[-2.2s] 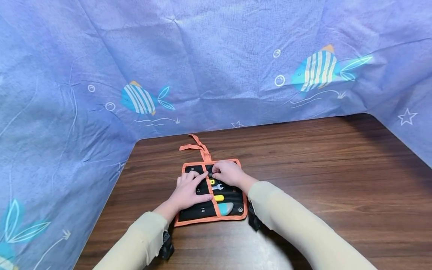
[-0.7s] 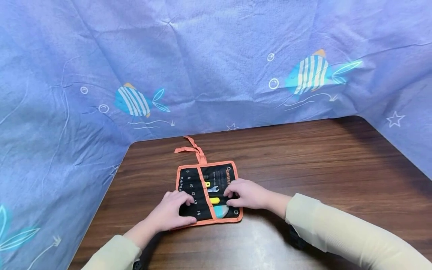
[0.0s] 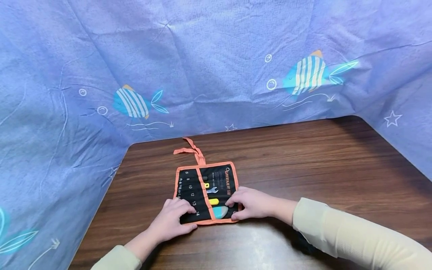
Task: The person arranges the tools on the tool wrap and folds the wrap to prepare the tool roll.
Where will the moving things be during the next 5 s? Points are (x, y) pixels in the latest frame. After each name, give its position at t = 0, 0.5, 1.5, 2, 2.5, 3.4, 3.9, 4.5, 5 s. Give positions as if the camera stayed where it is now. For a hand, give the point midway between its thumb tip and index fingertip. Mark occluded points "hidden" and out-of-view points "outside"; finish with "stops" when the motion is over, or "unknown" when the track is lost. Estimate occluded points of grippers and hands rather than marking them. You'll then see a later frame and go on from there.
black tool wrap with orange trim: (206, 194) (205, 188) (205, 187) (205, 186) (205, 186) (205, 186) stops
left hand: (196, 222) (194, 208) (193, 193) (191, 203) (192, 199) (194, 196) (194, 194) (190, 192) (191, 191)
right hand: (229, 214) (223, 206) (218, 201) (219, 197) (220, 195) (217, 195) (215, 192) (215, 187) (216, 186)

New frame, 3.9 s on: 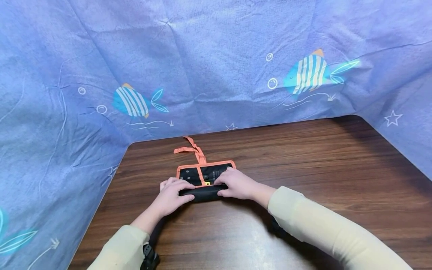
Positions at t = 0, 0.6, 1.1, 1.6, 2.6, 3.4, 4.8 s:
black tool wrap with orange trim: (205, 184) (205, 183) (206, 182) (206, 181) (206, 178) stops
left hand: (194, 194) (191, 192) (191, 190) (192, 188) (193, 180) (195, 180) (198, 177)
right hand: (216, 191) (216, 187) (216, 185) (217, 184) (216, 179) (216, 175) (219, 175)

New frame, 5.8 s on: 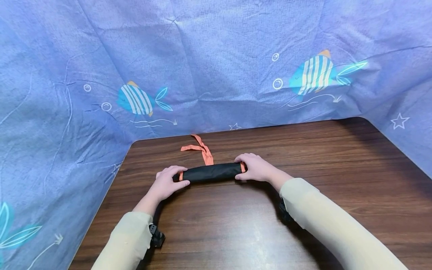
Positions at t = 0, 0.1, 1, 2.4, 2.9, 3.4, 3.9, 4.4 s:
left hand: (188, 176) (188, 176) (186, 171) (187, 169) (187, 169) (185, 168) stops
right hand: (235, 171) (236, 170) (238, 164) (234, 163) (237, 163) (236, 161) (237, 160) (239, 159)

